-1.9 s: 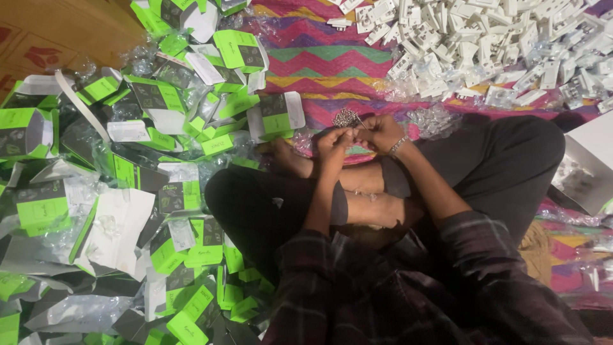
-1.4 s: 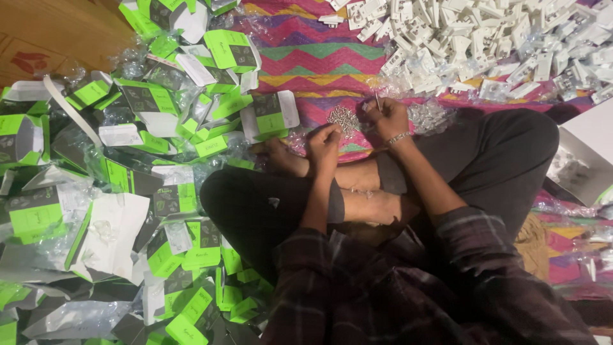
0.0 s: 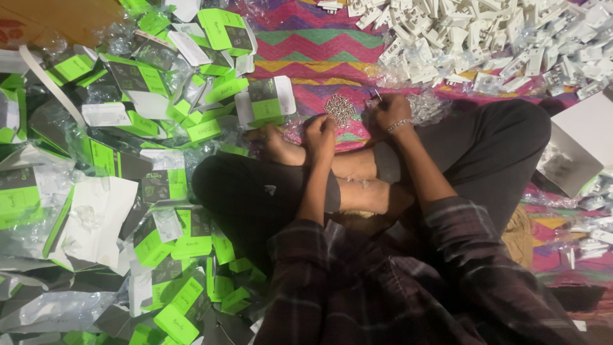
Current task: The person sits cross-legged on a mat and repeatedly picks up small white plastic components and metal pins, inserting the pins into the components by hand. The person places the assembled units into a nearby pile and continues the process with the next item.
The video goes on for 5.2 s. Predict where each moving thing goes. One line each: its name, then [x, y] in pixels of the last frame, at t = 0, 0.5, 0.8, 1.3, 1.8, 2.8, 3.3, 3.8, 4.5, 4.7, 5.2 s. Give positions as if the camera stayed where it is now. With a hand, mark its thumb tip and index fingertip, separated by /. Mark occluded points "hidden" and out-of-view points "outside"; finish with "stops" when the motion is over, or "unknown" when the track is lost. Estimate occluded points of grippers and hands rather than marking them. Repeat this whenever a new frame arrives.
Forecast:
small yellow-handled screwdriver: [378, 97] [361, 110] [357, 111] hidden hidden [360, 113] [354, 125] [351, 120] [359, 116] [364, 111] [378, 99]
small clear screw packet: hidden hidden hidden hidden hidden [346, 123] [345, 126] [340, 123] [348, 124] [357, 146] [330, 122]
left hand: [332, 118]/[335, 114] [335, 117]/[337, 116] [334, 117]/[336, 115] [340, 123]/[329, 118] [331, 120]/[331, 120] [344, 121]/[346, 120] [345, 123]/[347, 119] [342, 120]/[347, 126] [349, 130]/[349, 134] [358, 146]/[359, 151] [334, 123]/[332, 132]
right hand: [369, 104]/[372, 96] [361, 113]/[362, 108] [358, 116]/[362, 114] [322, 138]/[319, 141] [403, 102]/[410, 94] [361, 127]/[359, 118] [356, 130]/[354, 126] [343, 124]/[339, 120] [348, 113]/[351, 127] [380, 85]/[375, 99] [366, 91]/[367, 107]

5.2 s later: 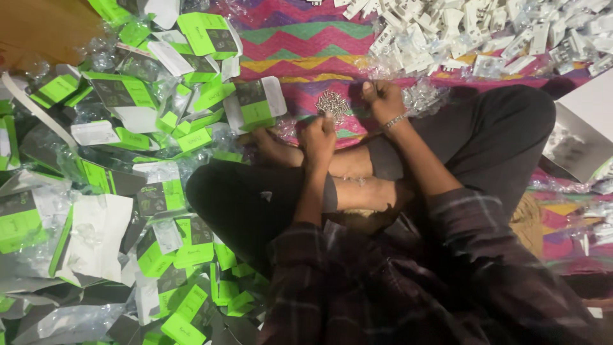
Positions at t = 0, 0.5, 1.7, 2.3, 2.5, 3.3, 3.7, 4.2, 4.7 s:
small yellow-handled screwdriver: [375, 88] [350, 111] [437, 94] [368, 111] [345, 116] [340, 118] [348, 102] [345, 109] [359, 98]
small clear screw packet: hidden hidden hidden [334, 123] [331, 117] [335, 120] [339, 125] [334, 120] [346, 135]
left hand: [332, 116]/[331, 125] [335, 114]/[340, 118] [295, 127]/[289, 123] [333, 128]/[337, 124] [329, 122]/[333, 118] [336, 125]/[336, 119] [337, 127]/[342, 124] [332, 121]/[331, 113] [355, 138]/[359, 134]
right hand: [362, 80]/[365, 97] [338, 113]/[338, 113] [393, 89]/[396, 81] [345, 123]/[345, 121] [347, 123]/[344, 116] [343, 123]/[340, 118] [348, 108]/[349, 113] [338, 122]/[340, 123] [375, 84]/[368, 92]

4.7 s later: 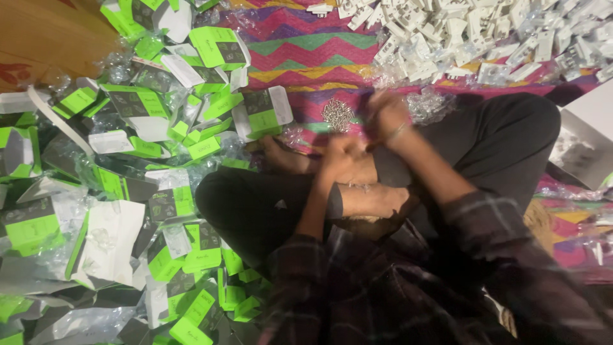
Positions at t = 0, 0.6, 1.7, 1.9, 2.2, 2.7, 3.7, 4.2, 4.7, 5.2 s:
small yellow-handled screwdriver: [365, 106] [383, 92] hidden hidden hidden hidden hidden hidden [360, 117] [357, 129]
small clear screw packet: [352, 142] [328, 120] [332, 131] hidden hidden hidden hidden hidden hidden hidden
small clear screw packet: hidden hidden hidden hidden hidden hidden hidden [355, 127] [354, 131] [339, 129]
left hand: [361, 144]/[366, 141] [332, 125]/[326, 115] [331, 125]/[335, 122] [291, 137]/[286, 132] [187, 197]/[178, 191] [341, 123]/[341, 120] [352, 127]/[351, 124] [351, 130]/[353, 124] [353, 136]/[355, 131] [339, 124]/[342, 123]
right hand: [381, 92]/[374, 99] [372, 94]/[374, 103] [333, 135]/[328, 123] [363, 130]/[356, 104] [401, 110]/[400, 103] [432, 93]/[431, 86] [419, 87]/[423, 80] [357, 129]/[356, 125] [358, 133]/[359, 120] [361, 136]/[353, 122]

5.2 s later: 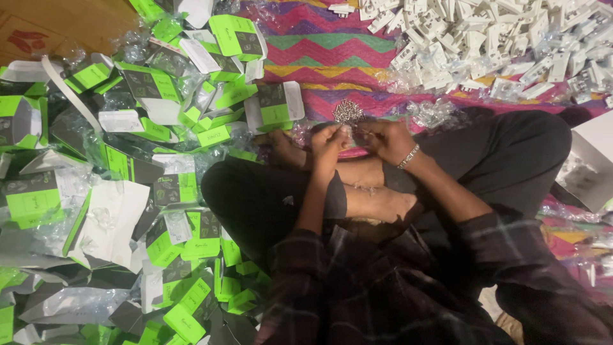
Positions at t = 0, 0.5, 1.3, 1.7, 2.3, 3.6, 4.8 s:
small yellow-handled screwdriver: [364, 132] [356, 137] [357, 130] [356, 129] hidden [415, 102] [335, 157]
small clear screw packet: [346, 130] [346, 136] [338, 134] [337, 130] [327, 135] [332, 124] [315, 157]
left hand: [346, 126]/[349, 125] [344, 132]/[343, 128] [341, 134]/[341, 128] [334, 131]/[341, 130] [328, 131]/[330, 135] [337, 122]/[334, 116] [313, 164]/[314, 151]
right hand: [367, 139]/[360, 125] [363, 145]/[354, 138] [341, 135]/[337, 131] [338, 133]/[336, 133] [331, 133]/[329, 137] [406, 102]/[410, 109] [318, 166]/[318, 159]

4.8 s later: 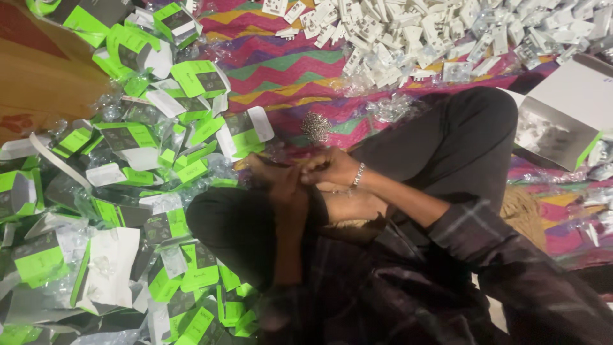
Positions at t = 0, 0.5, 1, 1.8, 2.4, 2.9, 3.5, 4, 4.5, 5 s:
small yellow-handled screwdriver: [318, 167] hidden hidden [344, 148] [340, 141] [337, 135] [372, 86] [368, 90] hidden hidden
small clear screw packet: hidden hidden [348, 130] [333, 142] [340, 151] [328, 141] [324, 144] [305, 137] hidden hidden
left hand: [299, 178]/[297, 166] [173, 265]/[132, 257] [330, 153]/[325, 142] [333, 142]/[338, 140] [349, 159]/[346, 151] [329, 147]/[333, 146] [334, 153]/[327, 140] [308, 140]/[302, 126] [257, 173]/[256, 170] [210, 208]/[196, 212]
right hand: [304, 179]/[302, 172] [367, 108]/[363, 97] [356, 135]/[355, 131] [352, 151]/[350, 151] [341, 123]/[340, 128] [328, 136]/[329, 144] [363, 80]/[362, 96] [350, 86]/[347, 98] [303, 153]/[293, 145] [372, 108]/[369, 100]

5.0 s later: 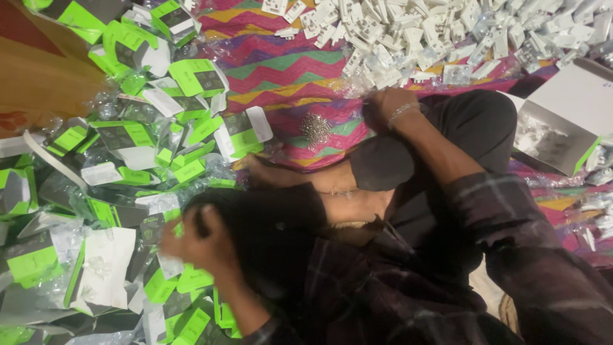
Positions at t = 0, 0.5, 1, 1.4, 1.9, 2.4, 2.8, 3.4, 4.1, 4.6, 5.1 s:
small yellow-handled screwdriver: hidden hidden hidden [347, 134] [341, 133] [338, 144] [335, 145] [341, 148] [338, 140] [390, 79] [386, 87]
small clear screw packet: hidden hidden [348, 138] [339, 141] [325, 134] [330, 141] [328, 143] [329, 144] [328, 145] [357, 170] [310, 131]
left hand: [207, 208]/[193, 212] [327, 151]/[323, 147] [346, 146]/[342, 131] [346, 147]/[346, 143] [329, 138]/[330, 134] [332, 142]/[334, 137] [326, 143]/[327, 136] [334, 145]/[332, 139] [332, 147]/[334, 141] [355, 164]/[354, 161] [313, 136]/[303, 117]
right hand: [371, 109]/[368, 101] [381, 114]/[379, 100] [349, 134]/[355, 143] [342, 138]/[351, 141] [348, 140]/[341, 132] [347, 147]/[335, 140] [340, 144]/[333, 142] [330, 140]/[321, 138] [329, 143]/[330, 142] [381, 74]/[375, 91] [373, 84]/[370, 99]

